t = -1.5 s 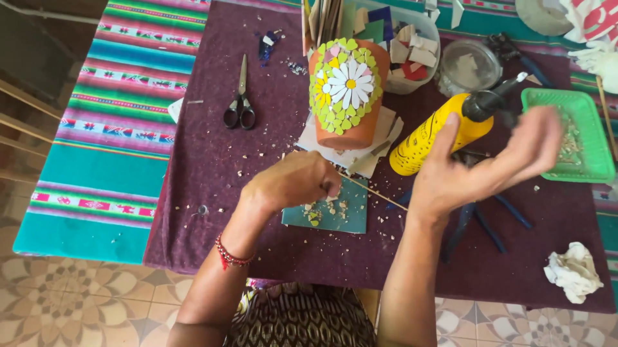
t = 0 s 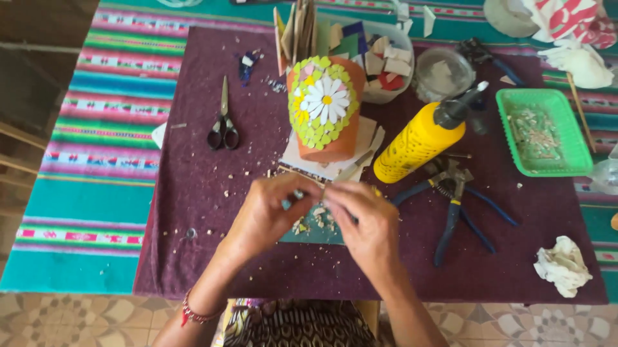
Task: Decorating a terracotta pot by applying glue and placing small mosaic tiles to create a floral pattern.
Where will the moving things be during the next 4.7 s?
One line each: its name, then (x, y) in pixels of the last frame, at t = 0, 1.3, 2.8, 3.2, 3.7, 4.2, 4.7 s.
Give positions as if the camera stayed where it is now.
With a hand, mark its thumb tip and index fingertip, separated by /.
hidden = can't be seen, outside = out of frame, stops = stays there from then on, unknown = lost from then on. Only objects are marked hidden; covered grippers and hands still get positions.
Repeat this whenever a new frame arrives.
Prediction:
tile nippers with blue and yellow handles: (439, 198) (439, 198) (439, 198) (475, 204) (520, 214) (362, 165) (362, 173)
small green mosaic tile: (322, 196) (333, 167) hidden hidden hidden hidden hidden
left hand: (316, 205)/(323, 199) (335, 170)/(337, 158) (422, 205)/(445, 179) (425, 207)/(441, 187) (493, 237)/(501, 209) (320, 225)/(331, 221) (315, 214)/(317, 218)
right hand: (331, 205)/(323, 197) (340, 171)/(338, 160) (432, 245)/(444, 216) (444, 252)/(466, 221) (473, 229)/(576, 242) (379, 195)/(385, 169) (374, 200)/(378, 180)

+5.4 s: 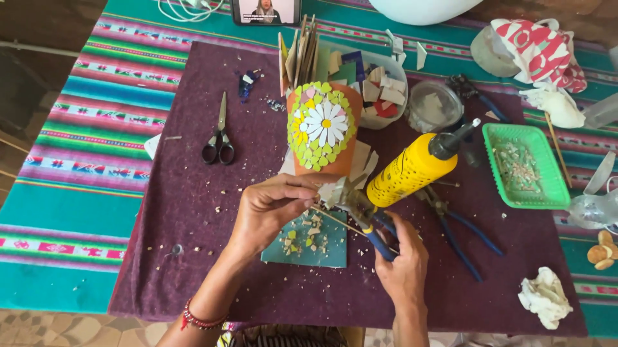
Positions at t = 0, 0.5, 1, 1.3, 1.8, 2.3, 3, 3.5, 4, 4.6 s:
tile nippers with blue and yellow handles: (366, 217) (357, 218) (351, 217) (352, 214) (366, 211) (358, 205) (350, 229) (361, 216) (357, 214) (364, 211)
small green mosaic tile: (318, 200) (313, 193) (311, 193) (314, 193) (323, 180) (315, 179) (337, 168) (329, 170) (311, 171) (311, 174)
left hand: (311, 204)/(314, 193) (306, 196)/(296, 187) (308, 194)/(298, 189) (309, 197)/(302, 185) (320, 190)/(298, 171) (313, 190)/(288, 167) (336, 176)/(328, 159) (326, 181)/(313, 165) (312, 183)/(298, 159) (310, 183)/(290, 151)
right hand: (380, 232)/(386, 216) (371, 233)/(380, 213) (368, 232)/(383, 208) (369, 230)/(379, 205) (366, 230)/(371, 201) (361, 228)/(361, 210) (360, 217)/(363, 240) (365, 235)/(364, 217) (360, 235)/(357, 223) (365, 233)/(362, 229)

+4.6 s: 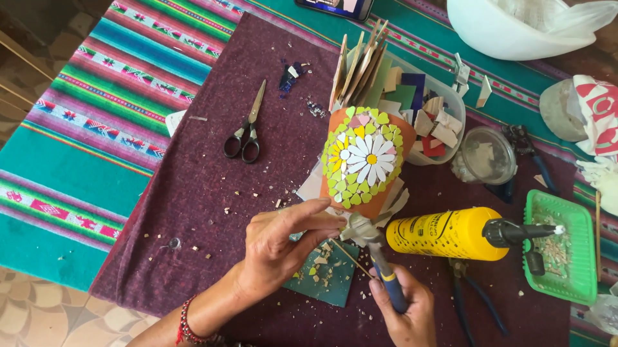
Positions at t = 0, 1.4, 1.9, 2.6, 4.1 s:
terracotta pot with daisy mosaic: (367, 161) (367, 161) (367, 161) (367, 161) (373, 150)
tile nippers with blue and yellow handles: (380, 260) (372, 268) (339, 281) (355, 298) (355, 298)
small green mosaic tile: (343, 228) hidden (347, 241) (380, 242) hidden
left hand: (337, 234)/(327, 198) (345, 261)/(346, 259) (341, 246)/(343, 243) (377, 251)/(371, 237) (381, 174)/(384, 127)
right hand: (374, 283)/(371, 275) (364, 296)/(360, 250) (318, 280)/(355, 241) (381, 254)/(385, 245) (409, 168)/(414, 154)

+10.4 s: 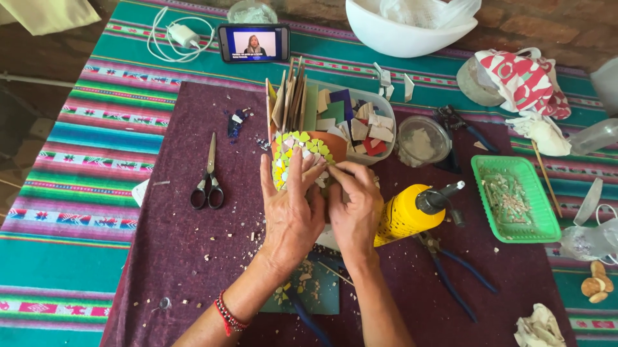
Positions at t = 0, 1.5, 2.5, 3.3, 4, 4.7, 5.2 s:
terracotta pot with daisy mosaic: (311, 166) (309, 169) (307, 177) (307, 177) (307, 177) (303, 181) (296, 179)
left hand: (313, 189)/(298, 147) (312, 190)/(295, 146) (293, 203)/(275, 167) (306, 240)/(306, 228) (307, 235)/(306, 206) (294, 235)/(263, 194) (291, 239)/(273, 221)
right hand: (335, 177)/(324, 173) (348, 185)/(333, 164) (342, 206)/(390, 171) (339, 227)/(374, 203) (325, 237)/(342, 202) (324, 240)/(343, 212) (313, 242)/(332, 214)

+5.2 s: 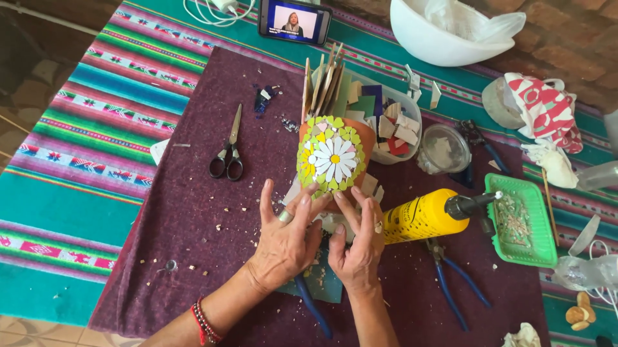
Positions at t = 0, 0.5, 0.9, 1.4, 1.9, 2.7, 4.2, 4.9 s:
terracotta pot with daisy mosaic: (333, 160) (331, 161) (331, 161) (333, 162) (344, 164) (341, 167) (341, 167) (346, 165)
left hand: (315, 219)/(309, 197) (334, 211)/(302, 169) (321, 217)/(290, 156) (316, 209)/(326, 161) (337, 205)/(348, 173) (332, 213)/(293, 153) (326, 217)/(313, 165) (319, 215)/(347, 179)
right hand: (339, 225)/(366, 200) (340, 206)/(357, 174) (322, 204)/(363, 171) (321, 204)/(356, 169) (339, 203)/(368, 171) (340, 202)/(384, 165) (335, 205)/(381, 165) (322, 206)/(357, 169)

